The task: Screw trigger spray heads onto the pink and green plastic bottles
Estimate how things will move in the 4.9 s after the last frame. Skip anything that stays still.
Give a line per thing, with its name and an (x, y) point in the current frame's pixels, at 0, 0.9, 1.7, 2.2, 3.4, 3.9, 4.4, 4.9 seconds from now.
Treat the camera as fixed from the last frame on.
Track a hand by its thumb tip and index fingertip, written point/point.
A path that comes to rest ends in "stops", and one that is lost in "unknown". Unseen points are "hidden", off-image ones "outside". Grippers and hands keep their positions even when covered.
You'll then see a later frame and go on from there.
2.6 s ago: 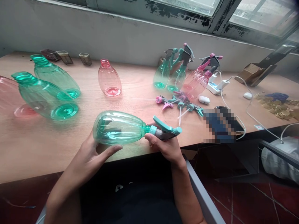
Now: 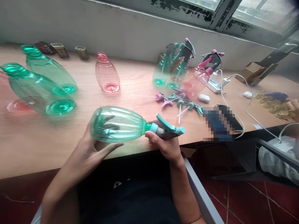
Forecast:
left hand: (122, 141)/(114, 119) (119, 144)/(115, 120) (119, 144)/(116, 119) (119, 143)/(116, 119) (119, 144)/(118, 127) (118, 144)/(115, 119) (118, 144)/(111, 120) (120, 145)/(115, 122)

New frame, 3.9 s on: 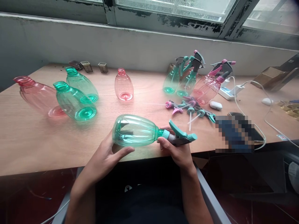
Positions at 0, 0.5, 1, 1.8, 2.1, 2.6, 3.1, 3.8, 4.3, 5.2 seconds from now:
left hand: (134, 146)/(130, 124) (133, 147)/(127, 124) (135, 148)/(131, 127) (134, 148)/(131, 127) (133, 146)/(116, 116) (135, 151)/(117, 116) (135, 149)/(115, 116) (133, 148)/(113, 115) (135, 147)/(130, 126) (135, 148)/(129, 124)

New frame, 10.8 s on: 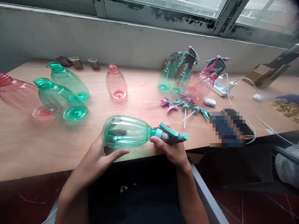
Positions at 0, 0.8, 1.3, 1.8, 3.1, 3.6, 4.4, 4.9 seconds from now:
left hand: (128, 146)/(124, 128) (128, 146)/(125, 130) (128, 146)/(124, 132) (129, 146)/(124, 133) (130, 147)/(126, 133) (132, 146)/(126, 130) (130, 147)/(125, 127) (129, 146)/(112, 115)

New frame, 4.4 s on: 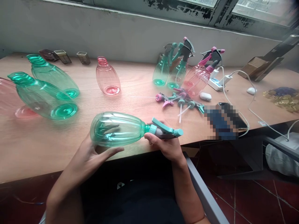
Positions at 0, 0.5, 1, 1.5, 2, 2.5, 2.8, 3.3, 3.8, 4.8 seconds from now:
left hand: (123, 145)/(118, 124) (121, 144)/(103, 113) (121, 146)/(118, 129) stops

